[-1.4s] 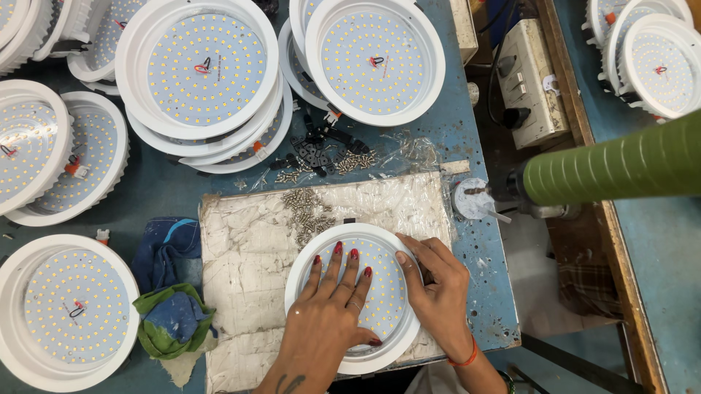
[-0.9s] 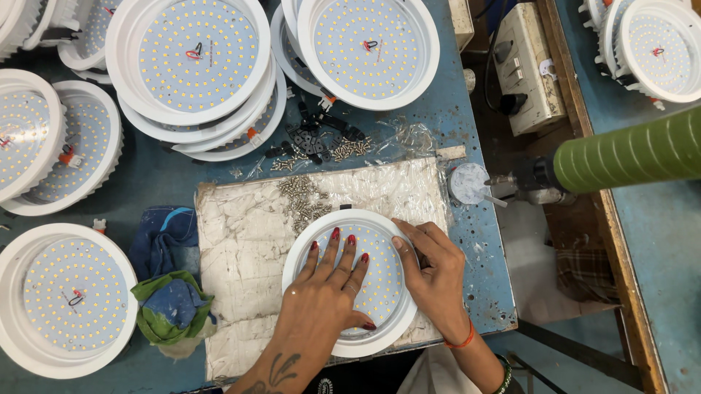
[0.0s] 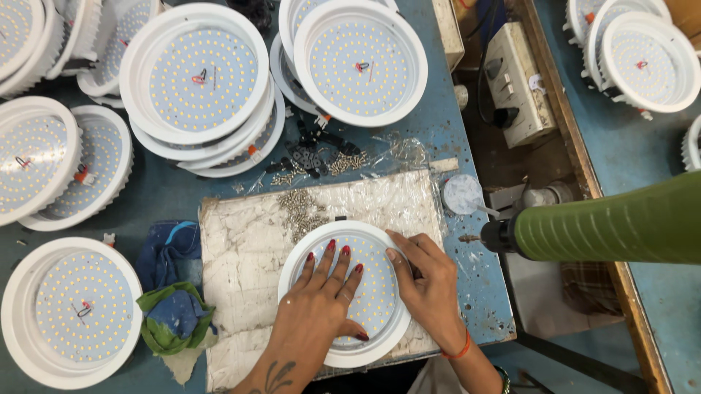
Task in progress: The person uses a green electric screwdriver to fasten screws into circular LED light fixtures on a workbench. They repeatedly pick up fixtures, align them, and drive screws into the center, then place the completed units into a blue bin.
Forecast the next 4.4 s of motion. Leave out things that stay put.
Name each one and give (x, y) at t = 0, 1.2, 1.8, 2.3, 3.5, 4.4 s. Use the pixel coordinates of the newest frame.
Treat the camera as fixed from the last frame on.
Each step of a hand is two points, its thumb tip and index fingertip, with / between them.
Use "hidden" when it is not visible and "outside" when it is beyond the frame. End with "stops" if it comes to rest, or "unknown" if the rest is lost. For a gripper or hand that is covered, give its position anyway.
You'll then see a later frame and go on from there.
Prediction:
left hand: (364, 341)/(360, 265) (353, 320)/(345, 268) (288, 276)/(293, 260) (285, 277)/(291, 260) stops
right hand: (390, 253)/(389, 231) (391, 257)/(391, 237) (336, 348)/(319, 274) (340, 347)/(312, 287) (338, 341)/(315, 281) (338, 341)/(315, 282)

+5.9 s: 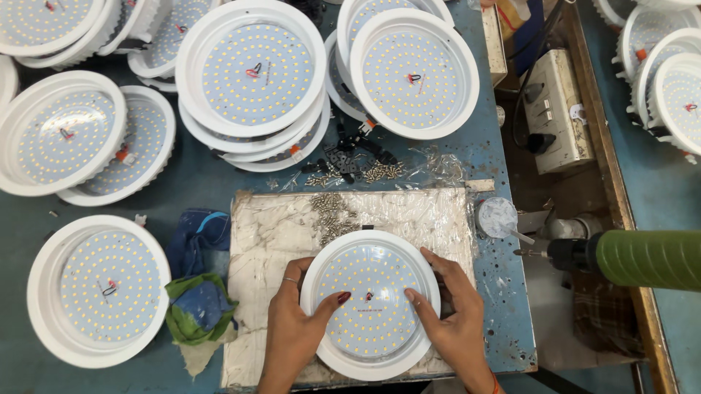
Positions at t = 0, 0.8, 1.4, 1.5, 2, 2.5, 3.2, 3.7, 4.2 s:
green electric screwdriver: (641, 259) (641, 259) (641, 259) (641, 259) outside outside outside outside outside
left hand: (342, 296)/(322, 267) (343, 292)/(326, 269) (261, 271)/(264, 259) (265, 257)/(266, 242) (300, 244)/(294, 242) (286, 238)/(283, 235) (393, 327)/(392, 300) (398, 340)/(406, 312) (397, 336)/(402, 309)
right hand: (408, 293)/(424, 251) (402, 280)/(409, 270) (460, 282)/(469, 252) (511, 268)/(518, 246) outside outside outside outside outside

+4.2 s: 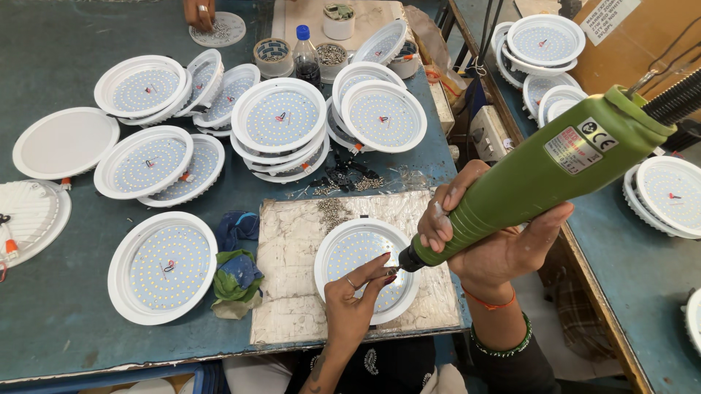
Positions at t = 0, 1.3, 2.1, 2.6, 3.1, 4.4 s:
round white LED light fixture: (366, 270) (366, 270) (366, 270) (366, 270) (366, 270) (362, 285)
green electric screwdriver: (531, 181) (464, 187) (449, 183) (457, 179) (536, 177) (493, 153)
small silver screw: (395, 269) (387, 238) (381, 230) (381, 227) hidden hidden
left hand: (384, 278)/(385, 253) (411, 322)/(385, 268) (407, 319)/(384, 267) (407, 319)/(384, 269) (377, 271)/(351, 227) (315, 290)/(303, 277)
right hand: (584, 213)/(461, 215) (488, 209)/(426, 192) (470, 205)/(412, 197) (485, 199)/(420, 197) (586, 205)/(485, 189) (400, 269)/(396, 244)

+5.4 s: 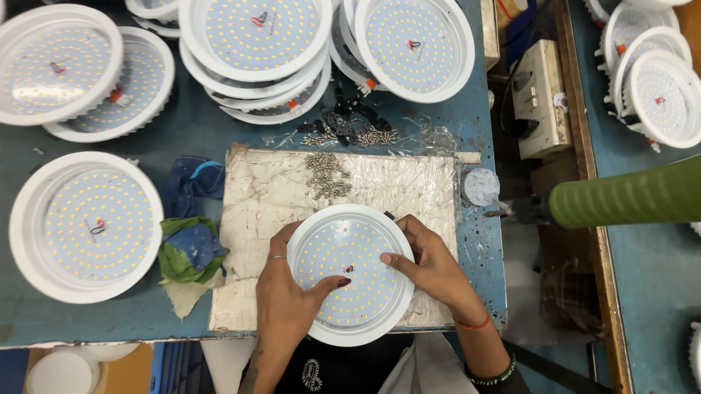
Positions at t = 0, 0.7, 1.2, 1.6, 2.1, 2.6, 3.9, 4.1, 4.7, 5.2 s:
green electric screwdriver: (624, 197) (624, 197) (624, 197) (624, 197) (624, 197) outside outside outside outside outside
small silver screw: hidden hidden hidden hidden hidden hidden hidden (392, 262) (402, 274) (399, 275)
left hand: (345, 279)/(300, 226) (343, 272)/(298, 224) (347, 274)/(296, 225) (372, 298)/(366, 248) (372, 316)/(366, 263) (371, 316)/(366, 263) (365, 194)/(358, 179) (389, 256)/(380, 232) (389, 275)/(378, 256) (390, 277)/(377, 258)
right hand: (381, 258)/(385, 240) (378, 249)/(386, 237) (376, 246)/(387, 236) (380, 248)/(388, 237) (629, 208)/(631, 193) outside outside/(613, 226) outside/(594, 262) outside/(566, 291) outside/(558, 287)

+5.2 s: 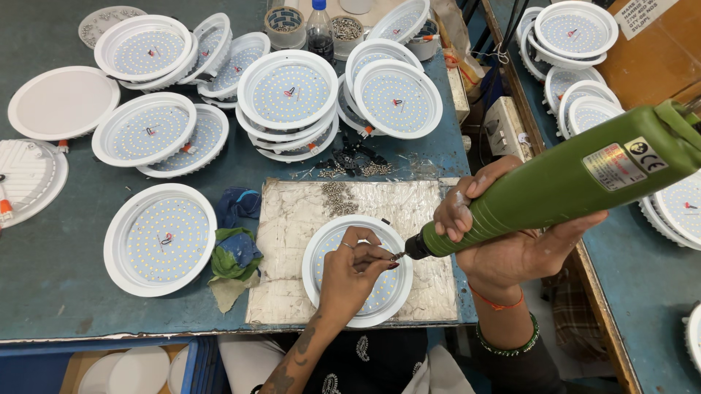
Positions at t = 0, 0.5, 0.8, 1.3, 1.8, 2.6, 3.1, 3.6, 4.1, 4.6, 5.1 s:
green electric screwdriver: (553, 184) (547, 184) (535, 184) (488, 210) (464, 209) (549, 197) (550, 203) (539, 209) (532, 199) (521, 190) (444, 173)
small silver screw: (395, 257) (396, 256) (395, 252) (386, 250) (380, 243) hidden hidden hidden hidden hidden hidden
small silver screw: hidden hidden hidden hidden hidden hidden hidden hidden (370, 259) (354, 266) (342, 231)
left hand: (389, 260)/(377, 244) (392, 256)/(383, 238) (397, 283)/(375, 240) (366, 317)/(379, 266) (378, 315)/(377, 265) (385, 317)/(375, 267) (319, 199)/(320, 196) (322, 201)/(323, 200) (358, 264)/(343, 245) (364, 270)/(345, 245) (369, 322)/(363, 264)
right hand: (625, 222)/(482, 208) (613, 220)/(477, 207) (592, 218)/(469, 205) (527, 237)/(442, 214) (494, 232)/(418, 215) (630, 226)/(509, 208) (609, 234)/(488, 216) (607, 238)/(480, 210) (607, 238)/(467, 209) (592, 231)/(457, 207) (481, 200)/(403, 174)

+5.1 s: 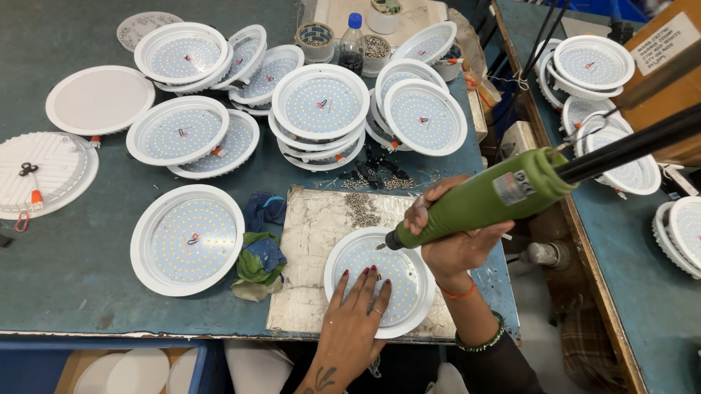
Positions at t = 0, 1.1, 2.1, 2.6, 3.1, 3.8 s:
green electric screwdriver: (482, 199) (398, 173) (600, 226) (619, 233) (583, 220) (551, 220)
left hand: (388, 340)/(386, 281) (377, 309)/(382, 276) (379, 241)/(373, 223) (363, 230)/(366, 220) (326, 279)/(315, 270) (388, 297)/(389, 271)
right hand: (522, 228)/(440, 196) (421, 185)/(370, 184) (672, 264)/(547, 231) (685, 279)/(561, 243) (638, 257)/(525, 230) (617, 249)/(504, 230)

